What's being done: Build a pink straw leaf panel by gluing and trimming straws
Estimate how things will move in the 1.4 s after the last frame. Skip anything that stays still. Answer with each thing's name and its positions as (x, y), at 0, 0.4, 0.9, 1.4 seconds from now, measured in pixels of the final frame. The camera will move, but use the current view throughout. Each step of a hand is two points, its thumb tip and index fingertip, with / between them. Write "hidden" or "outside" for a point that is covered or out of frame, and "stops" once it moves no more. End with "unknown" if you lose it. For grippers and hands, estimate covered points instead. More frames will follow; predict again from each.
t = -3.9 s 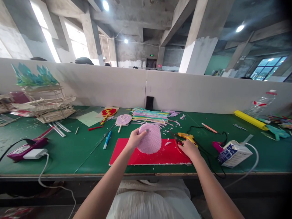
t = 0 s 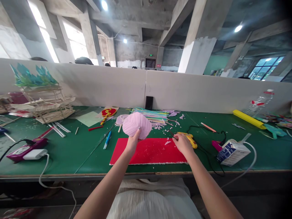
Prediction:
scissors with yellow and red handles: (181, 144) (179, 143) (181, 145) (170, 132)
right hand: (173, 138)/(172, 137) (179, 146)/(179, 144) (180, 146)/(182, 146) (166, 132)/(168, 137)

